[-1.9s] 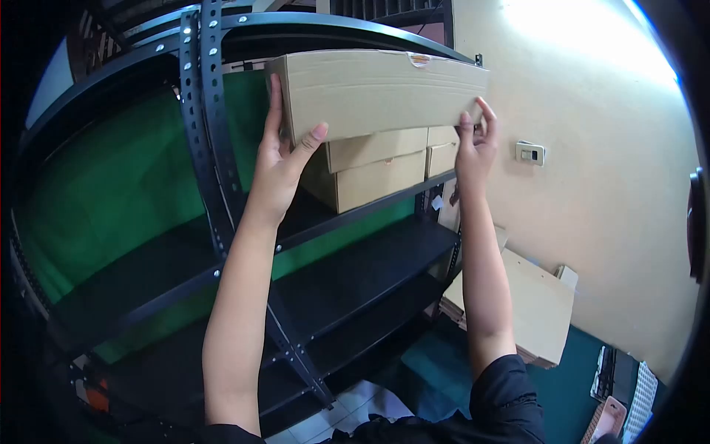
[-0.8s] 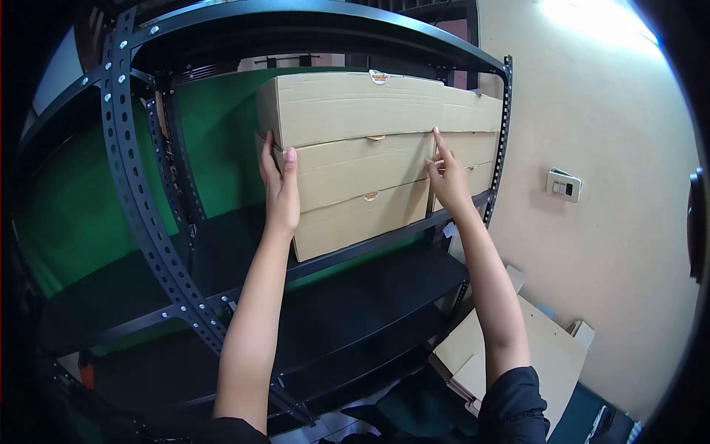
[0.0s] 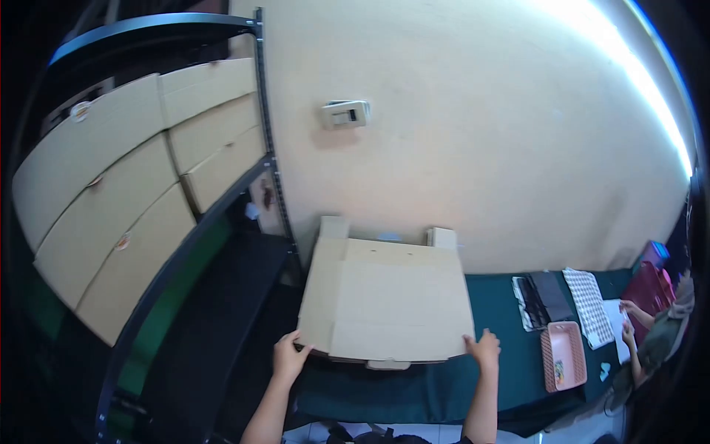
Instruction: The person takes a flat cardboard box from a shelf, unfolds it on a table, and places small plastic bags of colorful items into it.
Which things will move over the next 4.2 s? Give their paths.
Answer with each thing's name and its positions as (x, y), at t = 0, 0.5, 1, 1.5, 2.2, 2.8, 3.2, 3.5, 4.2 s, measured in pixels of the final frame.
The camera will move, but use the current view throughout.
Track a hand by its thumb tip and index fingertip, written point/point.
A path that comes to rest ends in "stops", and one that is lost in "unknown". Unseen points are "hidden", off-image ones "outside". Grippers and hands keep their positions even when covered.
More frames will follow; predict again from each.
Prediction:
foldable cardboard box: (388, 300) (388, 304) (409, 281) (521, 303) (487, 344) (486, 347) (490, 346) (488, 328) (481, 329)
left hand: (310, 348)/(297, 330) (290, 328)/(288, 331) (315, 334)/(294, 318) (488, 354)/(479, 348) (474, 376)/(465, 359) (472, 397)/(478, 391) (472, 398)/(477, 394) (472, 398)/(478, 394) (439, 380)/(432, 371)
right hand: (468, 340)/(488, 330) (463, 335)/(471, 331) (507, 330)/(499, 326) (579, 342)/(575, 342) (546, 358)/(550, 348) (539, 367)/(540, 365) (559, 344)/(553, 345) (571, 272)/(563, 268) (535, 333)/(541, 319)

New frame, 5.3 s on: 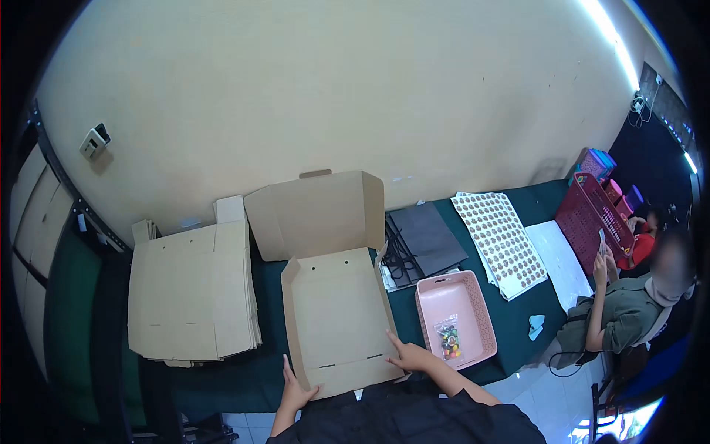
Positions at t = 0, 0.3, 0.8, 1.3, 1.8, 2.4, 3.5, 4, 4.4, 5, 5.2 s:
foldable cardboard box: (337, 309) (337, 306) (337, 307) (335, 305) (336, 307) (336, 312) (340, 312) (340, 321) (343, 320) (349, 319) (349, 318)
left hand: (318, 384)/(288, 358) (318, 385)/(300, 361) (320, 386)/(301, 365) (327, 386)/(304, 360) (313, 372)/(307, 362) (318, 385)/(308, 362) (303, 381)/(306, 375) (303, 394)/(306, 389) (303, 399)/(299, 394) (313, 404)/(308, 388) (313, 406)/(307, 388)
right hand: (390, 357)/(390, 332) (389, 312)/(396, 284) (381, 249)/(391, 228) (371, 270)/(362, 260) (386, 330)/(399, 299) (397, 342)/(402, 330) (411, 355)/(408, 351) (424, 363)/(420, 351) (418, 361)/(415, 350) (420, 356)/(425, 344) (428, 354)/(435, 344)

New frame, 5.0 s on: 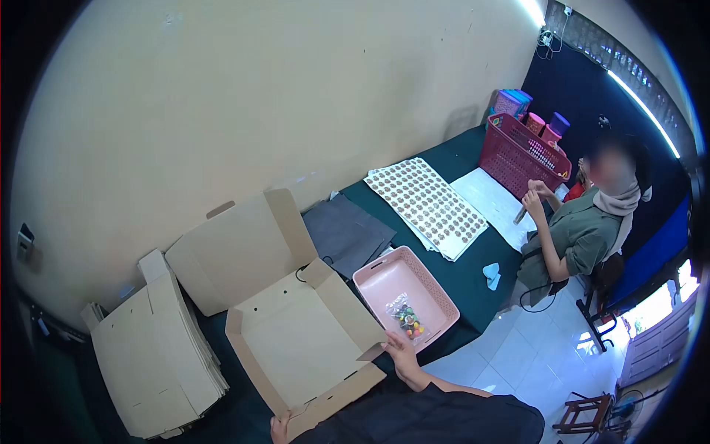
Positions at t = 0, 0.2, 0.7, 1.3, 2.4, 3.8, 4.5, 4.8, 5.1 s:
foldable cardboard box: (297, 335) (297, 334) (300, 333) (298, 334) (291, 330) (283, 330) stops
black paper bag: (347, 232) (347, 232) (347, 232) (347, 232) (347, 232) (360, 211) (354, 226) stops
left hand: (303, 426)/(291, 414) (304, 428)/(290, 414) (306, 427)/(290, 414) (300, 424)/(289, 412) (299, 403)/(294, 399) (271, 394)/(256, 376) stops
right hand: (381, 347)/(382, 334) (388, 343)/(393, 330) (390, 348)/(391, 343) (380, 356)/(388, 341) (353, 364)/(345, 363) (356, 226)/(354, 215) (354, 244)/(357, 230) (381, 243)/(393, 226) (384, 242)/(395, 226)

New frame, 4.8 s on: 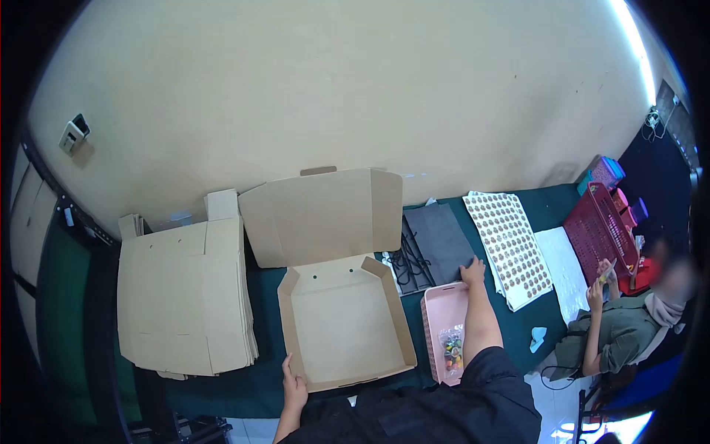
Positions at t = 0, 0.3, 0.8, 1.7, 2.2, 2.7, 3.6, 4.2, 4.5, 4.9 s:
small plastic bag of colorful items: (451, 351) (451, 351) (451, 351) (458, 343) (476, 337) (450, 343) (448, 352) stops
small plastic bag of colorful items: hidden hidden (547, 312) (547, 312) (446, 350) (441, 339) (314, 353) (326, 348) (331, 351) (341, 353)
left hand: (296, 378)/(289, 355) (296, 376)/(288, 354) (304, 366)/(290, 349) (447, 376)/(453, 364) (453, 350)/(449, 343) (446, 345)/(442, 334) (311, 350)/(308, 340) (333, 357)/(318, 334) (334, 363)/(323, 337) (335, 349)/(330, 334)
right hand: (460, 267)/(476, 256) (462, 268)/(477, 256) (404, 304)/(409, 291) (457, 359)/(468, 350) (477, 346)/(484, 341) (457, 352)/(461, 336) (326, 347)/(321, 348) (332, 344)/(325, 341) (324, 353)/(322, 340) (339, 354)/(336, 341)

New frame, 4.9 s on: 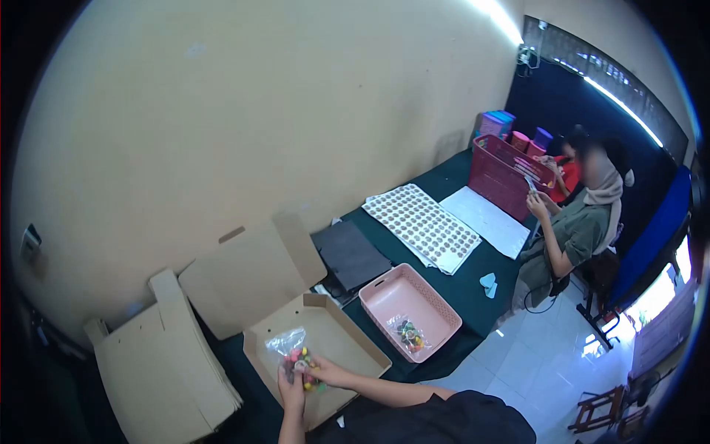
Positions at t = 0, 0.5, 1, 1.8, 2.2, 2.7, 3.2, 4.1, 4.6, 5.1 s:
small plastic bag of colorful items: (297, 361) (293, 362) (297, 360) (300, 371) (299, 368) (297, 365) (306, 364) (312, 363) (312, 382) (306, 378)
left hand: (298, 367)/(290, 357) (285, 365)/(283, 358) (303, 362)/(290, 356) (294, 371)/(287, 364) (313, 379)/(290, 364) (304, 373)/(281, 361) (308, 372)/(293, 361) (281, 376)/(268, 360) (297, 372)/(301, 370) (291, 379)/(298, 375)
right hand: (302, 368)/(297, 361) (300, 356)/(290, 358) (293, 354)/(290, 357) (299, 371)/(292, 359) (300, 360)/(295, 363) (298, 360)/(292, 355) (311, 361)/(304, 358) (314, 350)/(306, 355) (302, 364)/(296, 361) (312, 360)/(309, 370)

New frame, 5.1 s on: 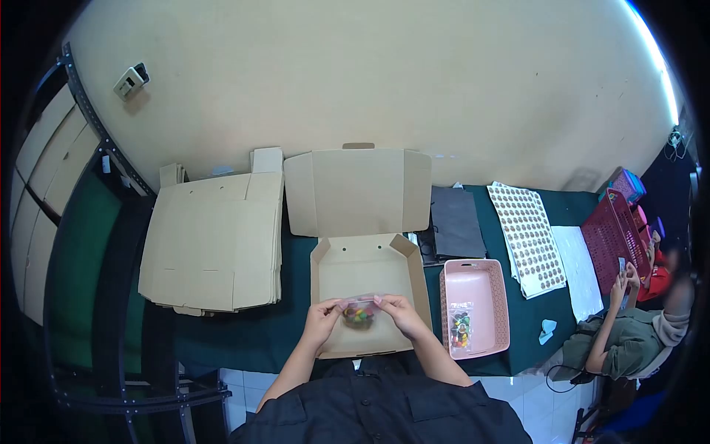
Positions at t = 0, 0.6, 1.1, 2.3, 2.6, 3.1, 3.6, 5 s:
small plastic bag of colorful items: (358, 312) (354, 295) (359, 317) (362, 316) (362, 331) (351, 307) (346, 311) (341, 311)
left hand: (345, 305)/(353, 305) (358, 304)/(357, 294) (334, 298)/(354, 298) (362, 317)/(355, 300) (345, 309)/(350, 307) (357, 311)/(346, 290) (335, 297)/(339, 295) (329, 311)/(337, 305)
right hand: (377, 299)/(366, 306) (360, 301)/(356, 286) (374, 289)/(363, 293) (368, 298)/(365, 302) (367, 301)/(365, 306) (355, 302)/(354, 284) (357, 293)/(352, 295) (354, 306)/(344, 310)

